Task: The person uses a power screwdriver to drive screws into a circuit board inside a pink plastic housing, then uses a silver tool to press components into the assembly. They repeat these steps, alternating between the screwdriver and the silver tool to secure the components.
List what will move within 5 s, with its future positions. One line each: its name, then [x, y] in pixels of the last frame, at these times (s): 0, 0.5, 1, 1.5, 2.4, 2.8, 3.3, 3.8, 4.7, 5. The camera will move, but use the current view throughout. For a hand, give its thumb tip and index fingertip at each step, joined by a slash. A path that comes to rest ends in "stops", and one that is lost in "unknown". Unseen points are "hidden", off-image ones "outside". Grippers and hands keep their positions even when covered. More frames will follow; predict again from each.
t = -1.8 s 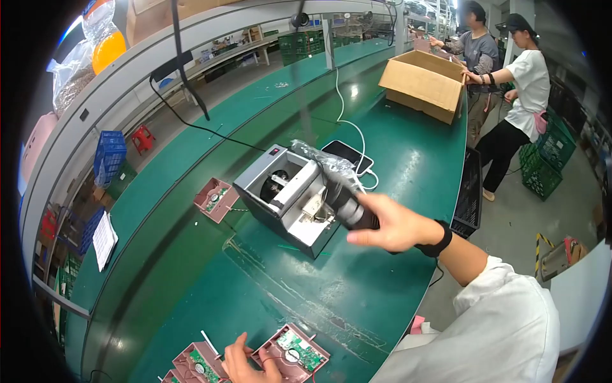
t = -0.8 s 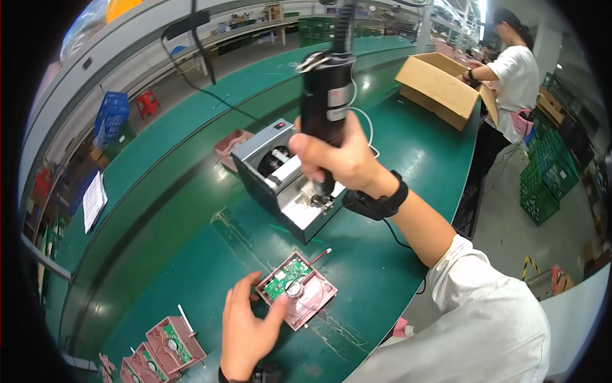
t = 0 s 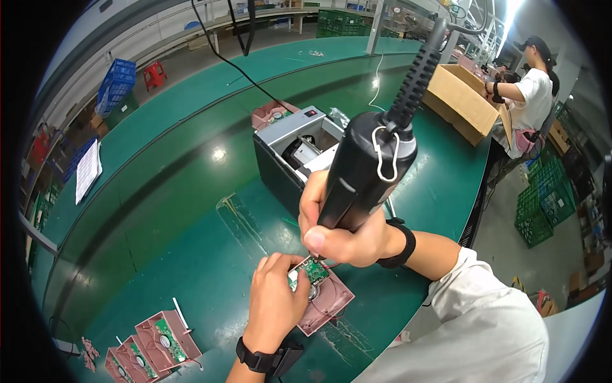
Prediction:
black power screwdriver: [361, 182] [340, 184] [379, 162] [416, 130] [393, 239] [438, 131] [439, 133] [413, 122] [399, 119] [398, 114]
pink housing with circuit board: [319, 295] [316, 297] [325, 295] [351, 278] [330, 295] [349, 277] [350, 275] [357, 275] [352, 271] [202, 204]
left hand: [303, 273]/[301, 264] [302, 274]/[297, 264] [319, 327]/[274, 282] [349, 315]/[323, 261] [351, 316]/[321, 262] [350, 316]/[323, 259] [345, 316]/[314, 260] [345, 318]/[316, 259] [314, 321]/[275, 271] [174, 311]/[148, 284]
right hand: [300, 236]/[315, 216] [291, 238]/[302, 218] [324, 217]/[336, 190] [382, 158]/[384, 158] [344, 315]/[345, 284] [405, 145]/[399, 142] [378, 161]/[384, 154] [372, 129]/[373, 130] [360, 128]/[371, 147] [356, 138]/[371, 150]

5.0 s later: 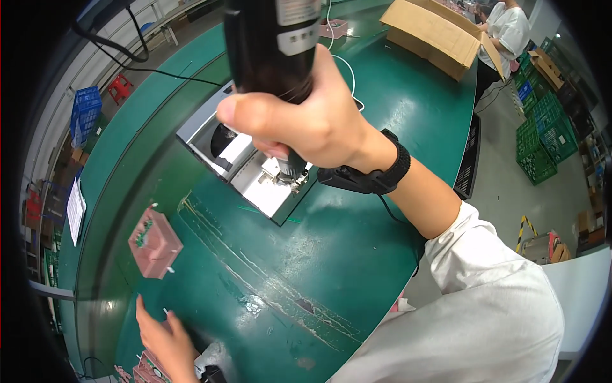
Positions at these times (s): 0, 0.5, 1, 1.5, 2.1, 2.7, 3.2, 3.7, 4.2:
black power screwdriver: [277, 62] [289, 81] [325, 120] [335, 370] [253, 266] [167, 357] [139, 224] [173, 288] [256, 284]
pink housing with circuit board: [156, 362] [177, 359] [194, 357] [273, 363] [278, 354] [262, 377] [268, 350] [276, 314] [274, 315]
left hand: [168, 321]/[138, 304] [167, 342]/[160, 330] [184, 332]/[181, 325] [259, 318]/[248, 315] [273, 310]/[266, 311] [288, 382]/[235, 338] [292, 357]/[248, 320] [298, 334]/[254, 294] [303, 327]/[259, 281]
right hand: [215, 121]/[254, 124] [224, 141]/[249, 122] [309, 161]/[297, 143] outside/[223, 324] [223, 349]/[214, 323] [128, 311]/[164, 264] [132, 272]/[164, 243] [177, 328]/[202, 278] [241, 346]/[228, 324]

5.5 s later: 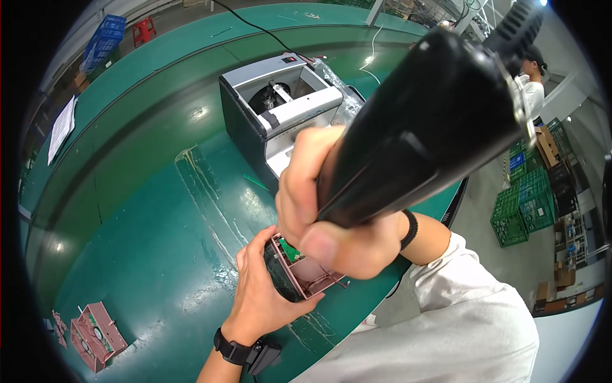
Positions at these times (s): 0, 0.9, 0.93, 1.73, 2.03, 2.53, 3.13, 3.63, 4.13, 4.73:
black power screwdriver: [411, 139] [426, 131] [424, 135] [399, 172] [390, 161] [447, 171] [429, 72] [410, 86] [463, 90] [395, 147]
pink housing with circuit board: [306, 265] [310, 264] [310, 264] [299, 273] [306, 273] [317, 272] [142, 127] stops
pink housing with circuit board: [103, 330] [103, 330] [103, 330] [103, 330] [103, 330] [103, 330] [103, 330] [143, 314] [305, 267] [323, 289]
left hand: [315, 297]/[271, 227] [318, 297]/[280, 231] [318, 298]/[282, 234] [319, 298]/[288, 236] [320, 298]/[288, 230] [321, 293]/[291, 229] [138, 263]/[113, 218] [119, 290]/[117, 273] [265, 263]/[261, 248] [290, 255]/[285, 252]
right hand: [314, 222]/[324, 187] [323, 261]/[326, 210] [322, 262]/[324, 210] [303, 280]/[306, 224] [317, 283]/[313, 230] [371, 295]/[358, 243] [392, 69]/[392, 73] [387, 62]/[384, 71] [396, 133]/[388, 123] [298, 245]/[312, 214]

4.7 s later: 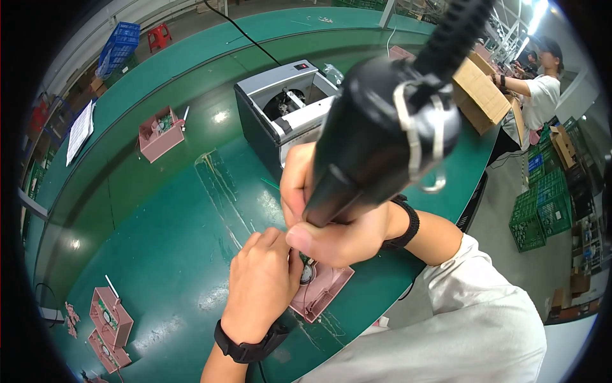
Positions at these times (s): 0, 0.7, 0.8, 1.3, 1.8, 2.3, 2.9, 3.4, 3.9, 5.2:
black power screwdriver: [373, 148] [404, 91] [397, 87] [343, 151] [298, 205] [379, 135] [360, 111] [315, 198] [310, 190] outside
pink housing with circuit board: [320, 285] [271, 287] [274, 282] [276, 278] [269, 279] [280, 264] [286, 265] [271, 280] [276, 281] [269, 269]
left hand: [293, 253]/[288, 250] [288, 314]/[233, 257] [291, 309]/[235, 248] [296, 301]/[247, 234] [298, 297]/[255, 232] [297, 296]/[256, 235] [302, 297]/[262, 234] [303, 296]/[267, 234] [301, 300]/[264, 240] [293, 302]/[254, 242]
right hand: [284, 236]/[298, 209] [283, 135]/[300, 127] [302, 104]/[317, 106] [244, 248]/[262, 217] [244, 287]/[243, 260] [267, 212]/[297, 177] [270, 190]/[287, 170] [227, 263]/[231, 225] [236, 272]/[237, 240] outside

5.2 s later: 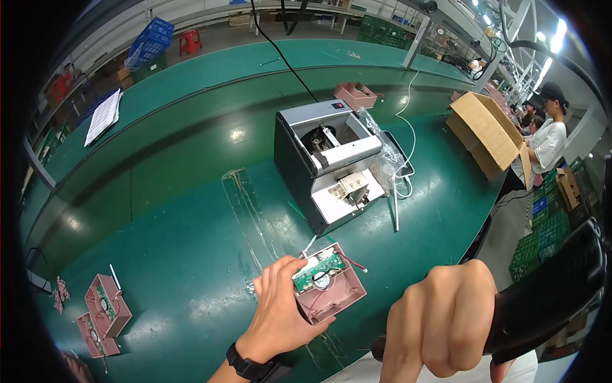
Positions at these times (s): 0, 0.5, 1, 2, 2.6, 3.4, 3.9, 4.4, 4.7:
black power screwdriver: [526, 311] [455, 194] [301, 262] [310, 210] stops
slim silver tool: [396, 206] [396, 206] [396, 206] [416, 240] [366, 305] [319, 336] [318, 342] [323, 347] [320, 348]
pink housing with circuit board: [325, 283] [314, 290] [299, 317] [271, 319] [281, 327] [276, 329] stops
left hand: [329, 318]/[305, 258] [312, 328]/[281, 269] [291, 329]/[270, 275] [284, 358]/[253, 311] [286, 367]/[268, 329] unknown
right hand: outside/[480, 360] [388, 296]/[387, 250] [321, 272]/[316, 249] [434, 236]/[432, 231] [341, 302]/[342, 300] [282, 325]/[278, 321] [282, 328]/[281, 318] [284, 331]/[287, 319] [283, 329]/[290, 318]

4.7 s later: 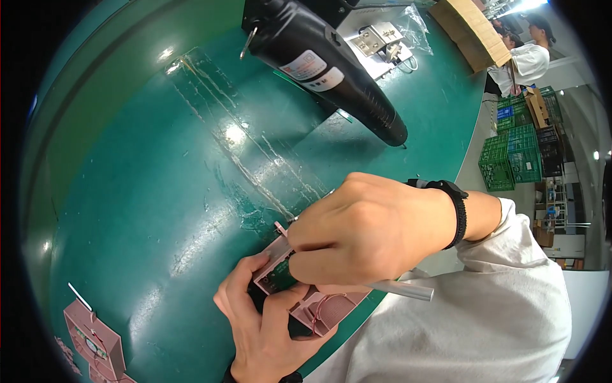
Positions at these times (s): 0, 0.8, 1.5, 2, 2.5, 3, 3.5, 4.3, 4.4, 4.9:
black power screwdriver: [327, 73] [327, 73] [327, 73] [327, 73] [315, 108] hidden outside hidden hidden hidden
slim silver tool: [384, 286] [383, 268] [465, 87] [428, 79] [428, 79] hidden hidden hidden hidden hidden
pink housing with circuit board: [311, 287] [308, 286] [106, 203] stops
pink housing with circuit board: [94, 340] [94, 340] [94, 340] [109, 304] [245, 299] [221, 286] [275, 226] [348, 247] [353, 246] [341, 274]
left hand: [332, 309]/[301, 285] [328, 309]/[298, 281] [137, 295]/[84, 268] [112, 311]/[87, 297] [183, 275]/[160, 252] [157, 263]/[136, 236] [221, 252]/[206, 240] [298, 210]/[286, 200] [304, 209]/[293, 193] [298, 221]/[286, 205]
right hand: [319, 273]/[329, 256] [322, 261]/[328, 259] [442, 68]/[437, 59] [424, 63]/[418, 49] [350, 152]/[361, 126] unknown

